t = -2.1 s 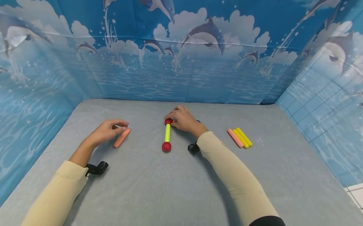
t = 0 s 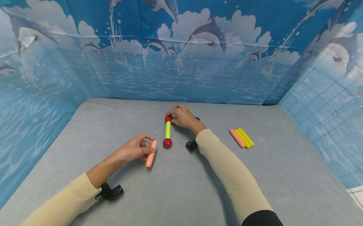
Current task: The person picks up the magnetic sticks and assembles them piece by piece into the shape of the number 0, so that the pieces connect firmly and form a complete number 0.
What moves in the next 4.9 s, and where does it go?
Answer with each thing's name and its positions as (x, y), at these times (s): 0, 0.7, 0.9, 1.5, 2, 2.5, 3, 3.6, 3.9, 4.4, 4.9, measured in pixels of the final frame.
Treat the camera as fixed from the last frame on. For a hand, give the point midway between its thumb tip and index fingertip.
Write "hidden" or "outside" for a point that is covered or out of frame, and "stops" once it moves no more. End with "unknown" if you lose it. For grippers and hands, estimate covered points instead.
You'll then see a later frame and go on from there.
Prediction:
salmon-pink magnetic stick: (151, 154) (167, 159) stops
lime-green magnetic ball: (191, 112) (191, 112) (191, 112) (191, 112) (191, 112) (191, 112) (191, 112) (192, 113) (194, 112) (195, 111) (196, 118)
left hand: (160, 145) (173, 152) (173, 152) (170, 153) (170, 152) (166, 141) (171, 143) (172, 142) stops
right hand: (173, 119) (173, 119) (174, 119) (173, 119) (175, 117) (199, 109) (195, 110) (197, 112) (199, 110) (200, 110) (199, 118)

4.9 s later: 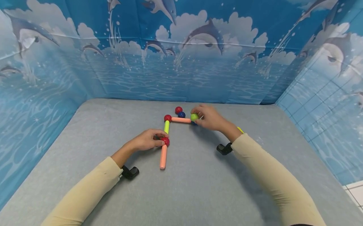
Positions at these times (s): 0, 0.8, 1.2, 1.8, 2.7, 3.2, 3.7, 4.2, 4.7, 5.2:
lime-green magnetic ball: (194, 117) (188, 157) (180, 170) (169, 176) (165, 175) stops
left hand: (173, 140) (174, 141) (173, 141) (173, 140) (174, 141) (174, 141) (167, 147) (171, 174) stops
right hand: (198, 118) (190, 160) (183, 171) (173, 178) (169, 177) (170, 176) (205, 154) (240, 136) (238, 137) (235, 139)

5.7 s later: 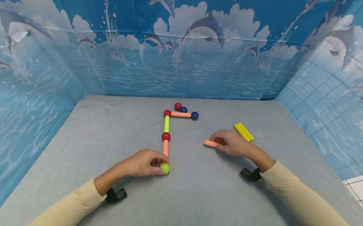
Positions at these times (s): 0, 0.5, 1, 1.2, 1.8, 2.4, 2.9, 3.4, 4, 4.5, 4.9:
salmon-pink magnetic stick: (215, 145) (203, 156) (188, 163) (182, 165) (181, 167) (181, 168) stops
dark blue magnetic ball: (184, 110) (184, 110) (184, 110) (184, 110) (184, 110) (184, 110) (184, 110) (184, 110) (184, 109) (186, 109) (193, 104)
right hand: (219, 144) (205, 156) (190, 163) (186, 165) (183, 168) (184, 164) (198, 121) (194, 104) (189, 109) (190, 108) (198, 104)

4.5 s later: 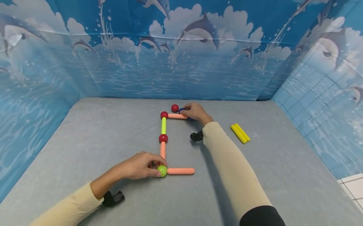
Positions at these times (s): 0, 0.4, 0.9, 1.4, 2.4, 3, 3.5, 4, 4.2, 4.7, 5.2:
dark blue magnetic ball: (182, 111) (190, 106) (203, 116) (204, 140) (207, 165) (200, 168) (201, 171) stops
left hand: (169, 172) (169, 172) (169, 172) (169, 171) (171, 171) (170, 170) (170, 171) (169, 168) (166, 158) (166, 138) (170, 137)
right hand: (187, 110) (195, 106) (206, 117) (206, 141) (211, 167) (205, 170) (205, 173) (204, 173) (204, 172) (222, 146) (244, 131)

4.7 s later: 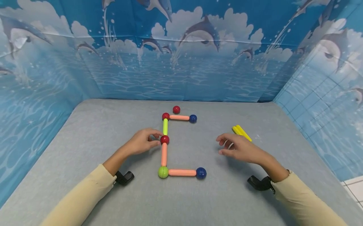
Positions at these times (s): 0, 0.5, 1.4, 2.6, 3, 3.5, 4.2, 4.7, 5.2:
yellow magnetic stick: (239, 134) (239, 134) (237, 137) (205, 150) (202, 150) (200, 155) stops
left hand: (167, 139) (171, 138) (172, 138) (172, 138) (172, 139) (172, 139) (172, 137) (176, 109) (183, 109)
right hand: (223, 148) (246, 133) (241, 136) (208, 143) (206, 143) (204, 147) stops

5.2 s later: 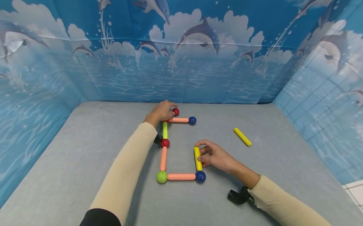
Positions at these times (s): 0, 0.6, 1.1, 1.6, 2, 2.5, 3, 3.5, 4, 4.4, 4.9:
red magnetic ball: (176, 112) (173, 114) (174, 114) (178, 129) (181, 132) (182, 137) (188, 140) (192, 142) stops
left hand: (181, 111) (181, 113) (181, 114) (187, 130) (189, 134) (191, 138) (195, 140) (199, 142) (200, 143) (189, 140) (170, 144)

